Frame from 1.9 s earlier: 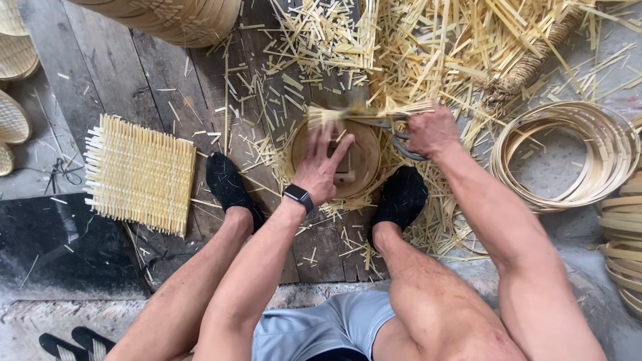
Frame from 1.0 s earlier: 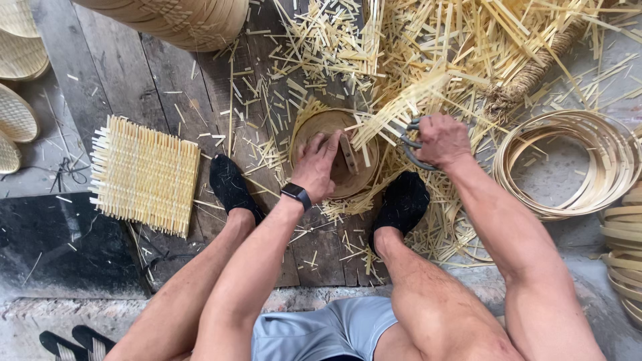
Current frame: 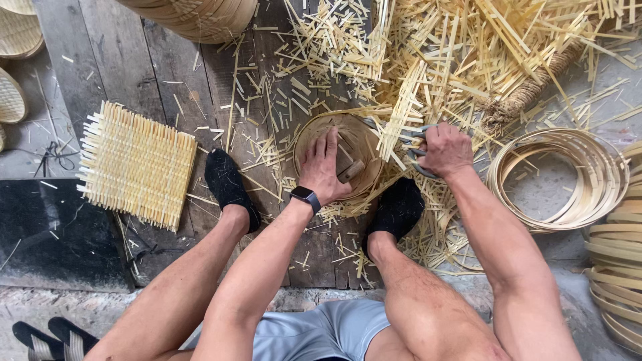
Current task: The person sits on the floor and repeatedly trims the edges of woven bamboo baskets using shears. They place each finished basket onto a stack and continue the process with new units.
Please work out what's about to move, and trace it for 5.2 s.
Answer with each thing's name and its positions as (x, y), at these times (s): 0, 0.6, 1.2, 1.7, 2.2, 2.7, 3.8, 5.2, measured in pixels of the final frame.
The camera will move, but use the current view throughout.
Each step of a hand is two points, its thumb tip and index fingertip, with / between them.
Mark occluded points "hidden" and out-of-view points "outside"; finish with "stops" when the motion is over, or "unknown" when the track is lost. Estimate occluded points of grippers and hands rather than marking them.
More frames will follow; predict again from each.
gray metal shears: (409, 141) (393, 135) (393, 136) (446, 114) (461, 94) stops
round wooden mold with handle: (338, 156) (336, 159) (334, 161) (346, 161) (355, 154) (355, 142) (345, 127) (393, 143)
shallow round woven basket: (338, 158) (337, 161) (337, 162) (346, 162) (353, 154) (353, 141) (344, 126) (337, 115)
left hand: (346, 183)/(331, 125) (335, 182)/(353, 135) (346, 195)/(362, 146) (345, 114)/(338, 113) (363, 101)/(352, 99) (325, 111)/(318, 106) (329, 141)/(338, 142) (306, 94)/(309, 84)
right hand: (424, 140)/(433, 137) (410, 148)/(426, 128) (408, 141)/(425, 136) (431, 142)/(455, 129) (392, 130)/(398, 129) (395, 137)/(397, 138) (380, 147)/(379, 147) (411, 158)/(401, 117)

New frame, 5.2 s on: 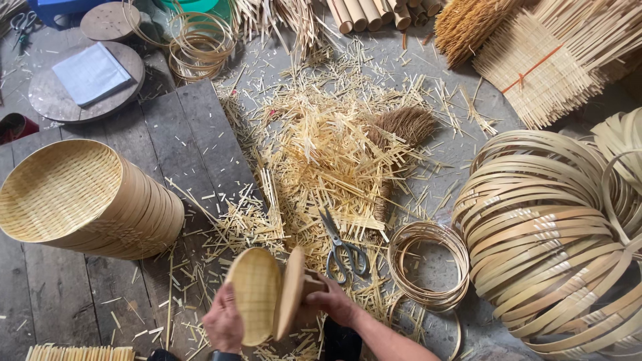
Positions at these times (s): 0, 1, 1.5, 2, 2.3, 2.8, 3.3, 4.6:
round wooden mold with handle: (292, 293) (277, 321) (286, 320) (265, 316) (253, 314) stops
shallow round woven basket: (253, 296) (240, 306) (246, 311) (248, 305) (258, 269) (55, 202) hidden hidden
left hand: (224, 287)/(227, 282) (183, 305)/(192, 302) (192, 302)/(201, 300) (294, 329)/(282, 309) (251, 317)/(258, 303) (65, 237)/(79, 226) (80, 293)/(56, 277) outside
right hand: (309, 300)/(297, 279) (308, 295)/(298, 300) (307, 305)/(300, 303) (313, 316)/(311, 314) stops

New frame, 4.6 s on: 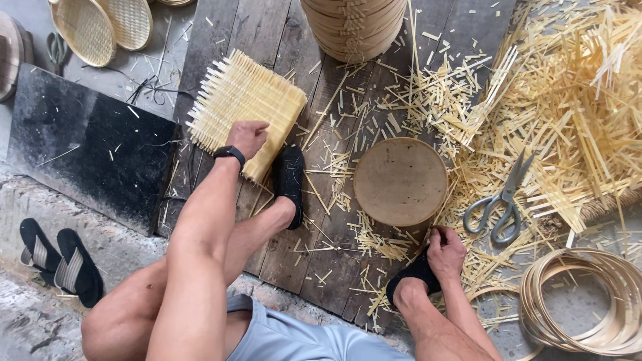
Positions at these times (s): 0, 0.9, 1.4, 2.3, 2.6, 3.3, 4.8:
square woven bamboo mat: (248, 112) (244, 116) (262, 90) (410, 175) (416, 173) stops
tall stack of woven baskets: (353, 25) (353, 25) (353, 25) (353, 25) (353, 25) outside outside
left hand: (267, 131)/(268, 123) (242, 163)/(231, 163) (185, 104)/(175, 99) (355, 166)/(339, 149) (368, 86)/(329, 65) (378, 34)/(360, 30) (369, 127)/(368, 120)
right hand: (435, 230)/(436, 227) (430, 232)/(432, 228) (436, 229)/(436, 224) (442, 202)/(443, 197) (457, 220)/(466, 211) (456, 256)/(459, 248) (573, 296)/(576, 296)

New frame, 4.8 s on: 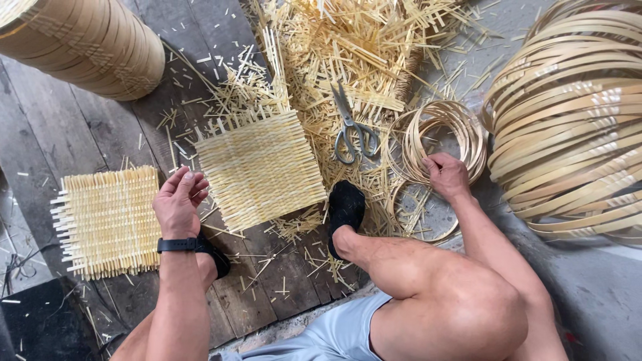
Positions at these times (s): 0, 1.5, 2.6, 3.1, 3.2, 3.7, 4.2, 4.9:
thin bamboo hoop: (444, 141) (459, 116) (251, 141) (266, 189) (267, 177) (252, 169) (265, 172) (270, 176)
left hand: (188, 174)/(187, 169) (366, 147)/(370, 154) (176, 161)/(197, 159) (199, 154)/(199, 178) (196, 153)/(199, 177) (197, 167)/(204, 172) (228, 189)/(222, 180) (234, 192)/(228, 186)
right hand: (423, 159)/(426, 157) (539, 87)/(537, 79) (329, 114)/(309, 129) (308, 130)/(327, 154) (311, 126)/(321, 152) (301, 146)/(300, 148) (299, 158)/(299, 149) (306, 161)/(306, 153)

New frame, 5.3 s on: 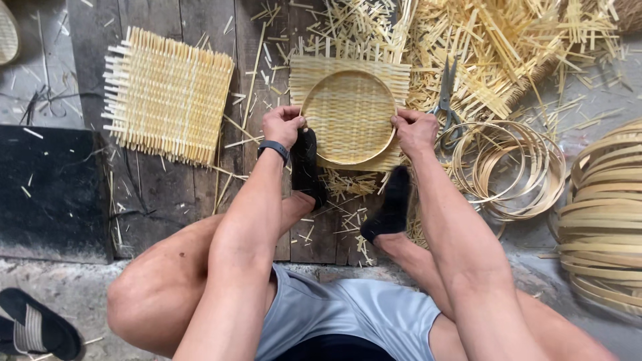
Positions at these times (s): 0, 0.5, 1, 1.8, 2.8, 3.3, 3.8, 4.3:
round wooden mold with handle: hidden hidden hidden hidden hidden (379, 96) (344, 115) (348, 116)
square woven bamboo mat: (347, 110) (347, 110) (363, 98) (348, 115) (345, 123) (382, 87) (344, 115) (349, 116)
thin bamboo hoop: (348, 117) (351, 121) (363, 107) (348, 117) (345, 124) (380, 91) (344, 115) (348, 116)
pile of small bamboo hoops: (510, 169) (510, 169) (510, 169) (510, 169) (510, 169) (505, 168) (485, 176) (504, 171)
left hand: (303, 118)/(301, 110) (306, 122)/(301, 111) (353, 64)/(358, 64) (354, 58)/(343, 70) (309, 88)/(304, 98) (371, 87)/(371, 70) (340, 157)/(339, 135) (352, 141)/(341, 98)
right hand: (394, 118)/(399, 110) (390, 119)/(403, 99) (332, 156)/(329, 117) (372, 71)/(376, 87) (331, 66)/(336, 70) (476, 166)/(481, 153) (527, 162)/(537, 154) (429, 142)/(448, 130)

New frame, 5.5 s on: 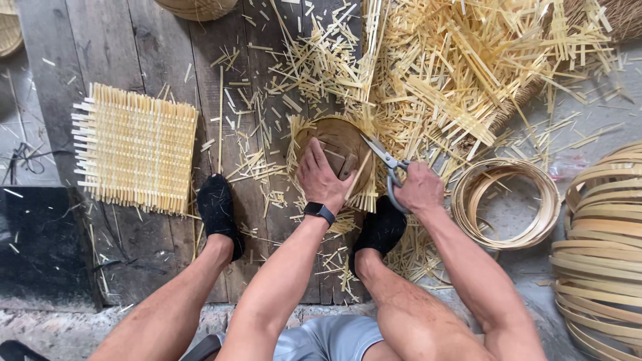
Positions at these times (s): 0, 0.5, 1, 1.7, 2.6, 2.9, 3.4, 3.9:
gray metal shears: (392, 165) (399, 158) (399, 151) (396, 152) (397, 157) (391, 156) (392, 154) (388, 150)
left hand: (353, 173)/(311, 136) (348, 181)/(325, 134) (340, 190)/(344, 139) (342, 186)/(334, 136) (356, 176)/(337, 139) (348, 189)/(350, 153) (345, 188)/(339, 148) (346, 184)/(330, 138)
right hand: (390, 177)/(413, 174) (411, 160)/(421, 163) (409, 156)/(424, 152) (406, 155)/(422, 156) (400, 170)/(425, 155) (405, 159)/(415, 155) (406, 157)/(417, 159) (404, 156)/(414, 153)

